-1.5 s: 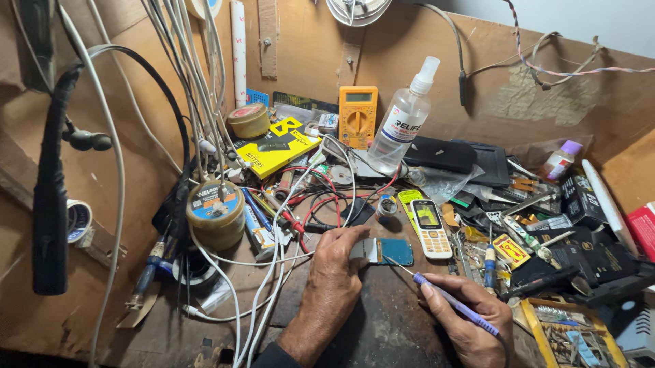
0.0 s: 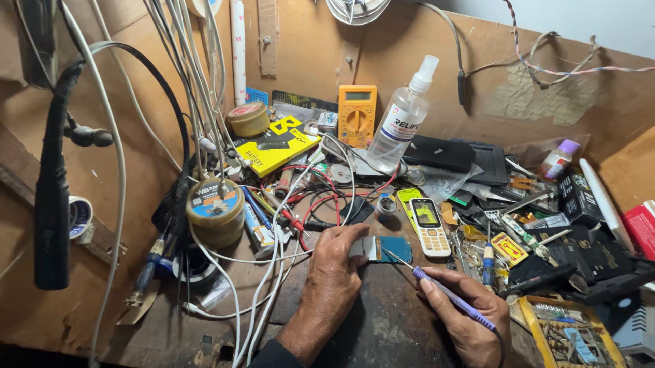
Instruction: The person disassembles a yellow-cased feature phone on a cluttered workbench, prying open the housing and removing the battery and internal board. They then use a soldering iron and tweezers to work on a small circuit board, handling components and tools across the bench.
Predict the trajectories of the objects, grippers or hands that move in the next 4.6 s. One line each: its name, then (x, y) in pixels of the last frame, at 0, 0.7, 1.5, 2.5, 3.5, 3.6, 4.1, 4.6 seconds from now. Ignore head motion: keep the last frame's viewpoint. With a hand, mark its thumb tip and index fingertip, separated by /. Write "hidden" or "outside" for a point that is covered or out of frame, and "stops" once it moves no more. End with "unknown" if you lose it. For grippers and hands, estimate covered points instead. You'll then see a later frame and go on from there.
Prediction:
purple soldering iron: (452, 297) (453, 301) (457, 296) (465, 270) (458, 277) stops
left hand: (359, 261)/(366, 229) (357, 260)/(366, 228) (356, 256)/(362, 225) (363, 242)/(367, 217) (362, 244)/(366, 213) stops
right hand: (427, 287)/(424, 270) (427, 289)/(425, 273) (433, 286)/(427, 270) (440, 262)/(434, 251) (431, 270)/(427, 260) stops

